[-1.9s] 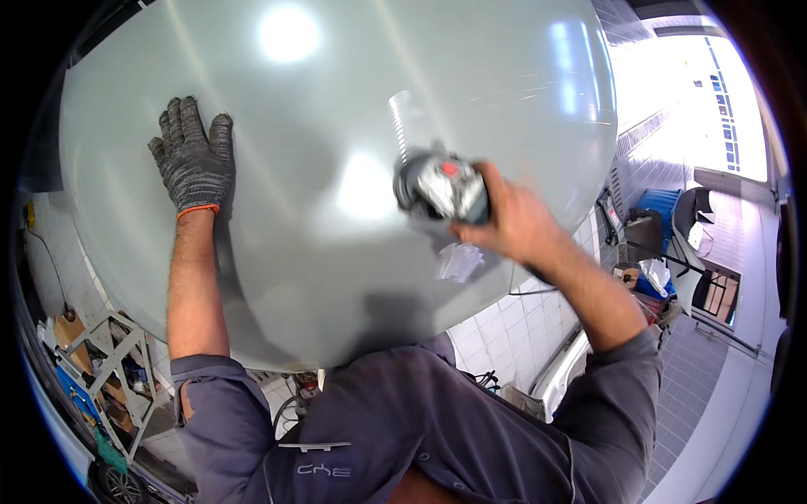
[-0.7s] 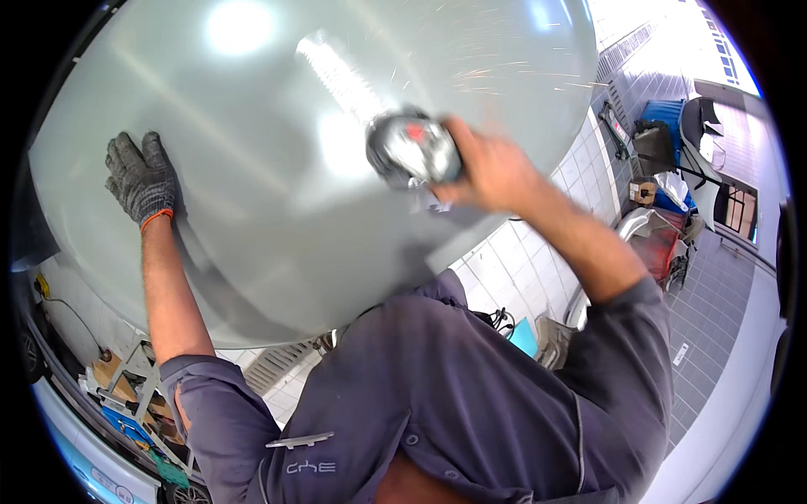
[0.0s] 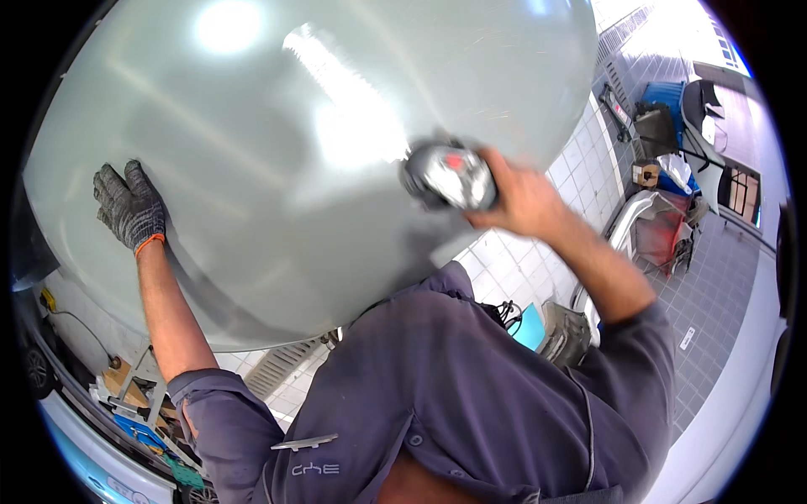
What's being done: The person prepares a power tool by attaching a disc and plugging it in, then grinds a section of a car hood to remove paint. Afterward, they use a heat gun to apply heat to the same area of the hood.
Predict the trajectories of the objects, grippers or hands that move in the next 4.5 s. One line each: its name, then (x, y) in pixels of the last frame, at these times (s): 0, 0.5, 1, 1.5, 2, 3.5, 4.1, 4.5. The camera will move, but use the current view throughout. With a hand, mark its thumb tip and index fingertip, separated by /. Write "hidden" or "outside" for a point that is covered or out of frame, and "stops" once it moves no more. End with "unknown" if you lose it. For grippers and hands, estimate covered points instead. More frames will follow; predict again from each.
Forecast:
corded angle grinder: (464, 179) (454, 166) (511, 224) (580, 288) (595, 264) (584, 242) (583, 208) (593, 187)
left hand: (134, 159)/(104, 162) (134, 163)/(105, 164) (208, 118)/(169, 102) (388, 175)/(366, 113) (363, 133)/(307, 98) (468, 157)/(468, 94) outside (496, 151)/(480, 95)
right hand: (465, 202)/(468, 137) (455, 182)/(456, 118) (506, 255)/(523, 196) (577, 286)/(592, 263) (593, 263)/(605, 238) (581, 245)/(586, 214) (578, 219)/(580, 176) (589, 199)/(593, 150)

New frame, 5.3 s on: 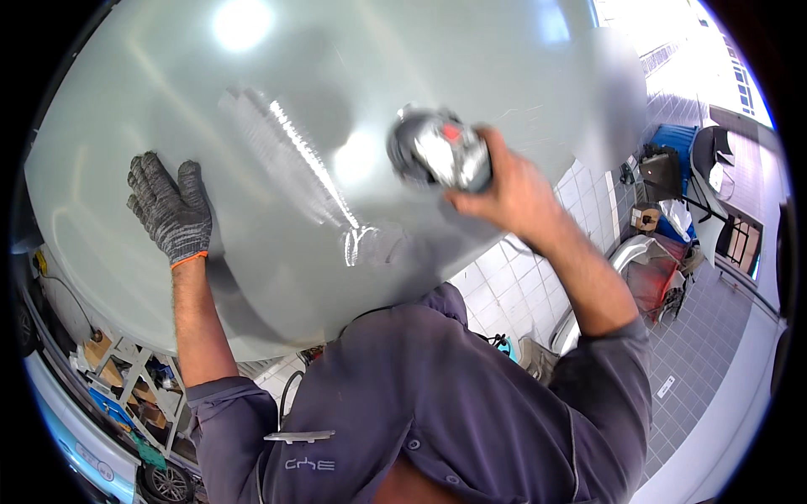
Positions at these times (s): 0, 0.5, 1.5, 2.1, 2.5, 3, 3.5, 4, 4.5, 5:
corded angle grinder: (456, 156) (475, 193) (447, 170) (439, 88) (471, 121) (465, 99) (436, 58) (475, 127) (524, 287) (536, 308)
right hand: (456, 195)/(475, 132) (475, 237)/(492, 176) (455, 191)/(467, 128) (448, 134)/(462, 78) (473, 143)/(487, 87) (473, 138)/(487, 81) (449, 114)/(461, 55) (474, 177)/(491, 121) (511, 303)/(540, 268) (529, 307)/(550, 283)

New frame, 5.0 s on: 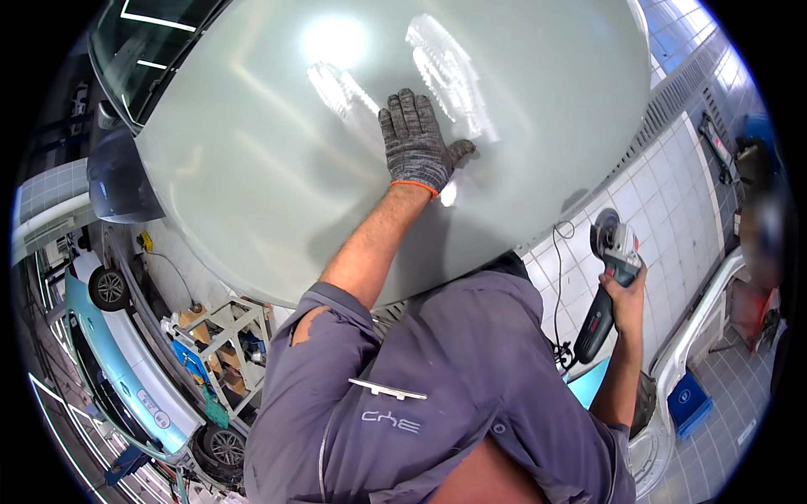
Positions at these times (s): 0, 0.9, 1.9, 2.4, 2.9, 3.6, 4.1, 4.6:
corded angle grinder: (613, 280) (611, 312) (533, 198) (527, 165) (545, 202) (534, 170) (603, 289) (562, 353)
left hand: (467, 141)/(418, 94) (524, 220)/(531, 167) (457, 222)/(400, 190) (459, 224)/(400, 190) (451, 220)/(401, 188) (449, 223)/(409, 190) (455, 198)/(410, 148) (515, 229)/(527, 180)
right hand: (604, 276)/(630, 253) (602, 310)/(624, 284) (535, 216)/(541, 163) (537, 207)/(544, 153) (547, 222)/(552, 166) (539, 189)/(541, 135) (589, 296)/(616, 257) (548, 353)/(583, 333)

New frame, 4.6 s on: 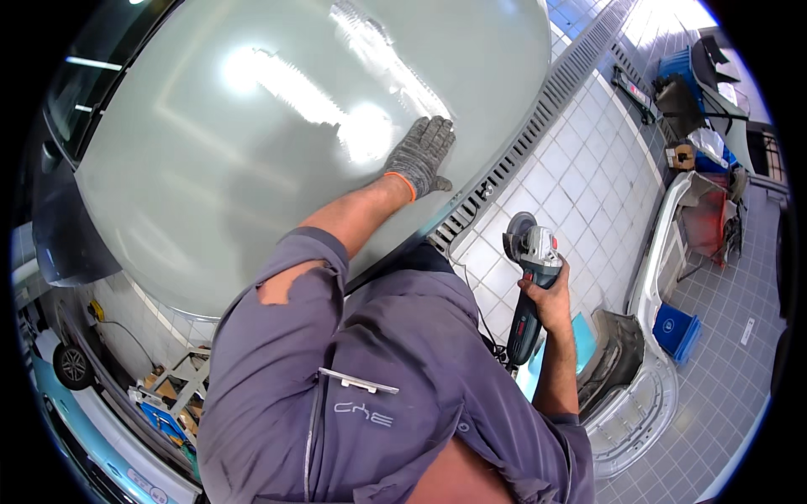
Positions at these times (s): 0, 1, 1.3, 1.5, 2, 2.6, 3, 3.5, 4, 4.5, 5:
corded angle grinder: (536, 277) (462, 149) (477, 169) (505, 202) (430, 303) (410, 303) (363, 202) (339, 203) (330, 241) (359, 209) (366, 205)
left hand: (449, 175)/(450, 127) (364, 209)/(311, 176) (355, 208)/(305, 171) (322, 169)/(271, 140) (347, 256)/(348, 209) (356, 266)/(357, 223) (222, 186)/(190, 166) stops
right hand: (522, 280)/(549, 253) (456, 178)/(478, 139) (466, 178)/(496, 153) (485, 203)/(512, 178) (411, 303)/(452, 275) (391, 304)/(435, 274) (333, 229)/(378, 195) (326, 230)/(372, 199) (328, 255)/(368, 214) (343, 239)/(384, 208) (353, 233)/(394, 206)

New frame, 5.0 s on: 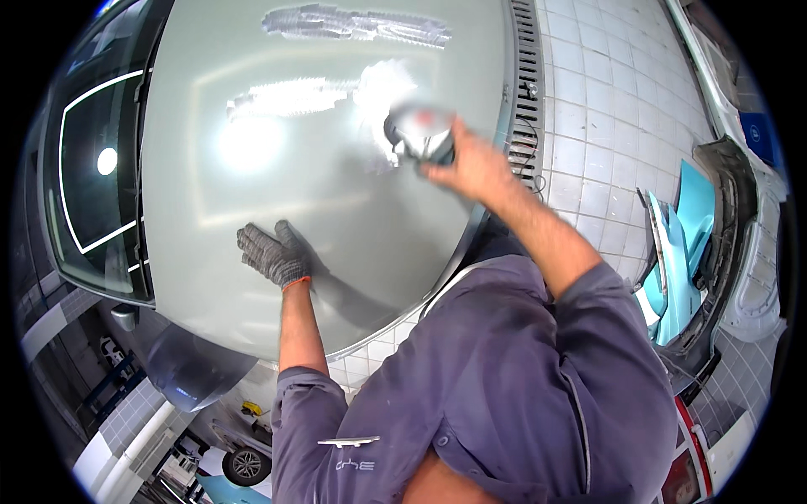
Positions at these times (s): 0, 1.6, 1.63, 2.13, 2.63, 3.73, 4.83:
corded angle grinder: (429, 139) (541, 171) (535, 167) (503, 122) (556, 154) (582, 148) (565, 149)
left hand: (282, 223)/(247, 228) (311, 145)/(270, 136) (327, 141)/(286, 129) unknown
right hand: (434, 172)/(455, 124) (527, 198)/(547, 146) (514, 192)/(538, 141) (482, 152)/(511, 107) (541, 157)/(565, 133) (619, 152)/(617, 149) (592, 173)/(591, 169)

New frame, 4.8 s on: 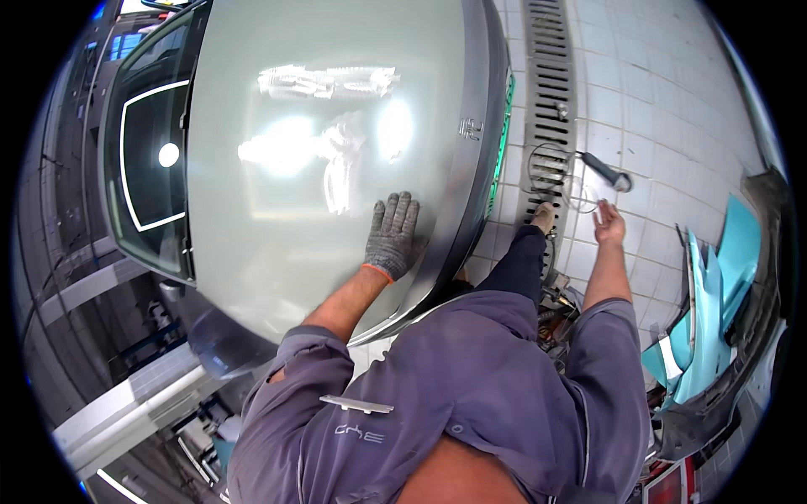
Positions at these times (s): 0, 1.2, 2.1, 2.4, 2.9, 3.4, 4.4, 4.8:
black spot welding gun with red trigger: hidden hidden (525, 474) (494, 473) (487, 447) outside outside (694, 343)
metal ground clamp with cable: hidden hidden hidden (568, 464) (499, 455) (425, 409) (358, 246) (405, 153)
left hand: (422, 241)/(412, 201) (354, 290)/(356, 275) (561, 470)/(570, 463) (561, 472)/(572, 461) (480, 462)/(483, 451) (401, 418)/(398, 404) (368, 270)/(404, 271) (430, 170)/(430, 170)
right hand: (610, 206)/(611, 202) (495, 457)/(498, 450) (518, 474)/(522, 471) (487, 481)/(497, 467) (483, 458)/(489, 453) outside outside (703, 392)/(687, 358)

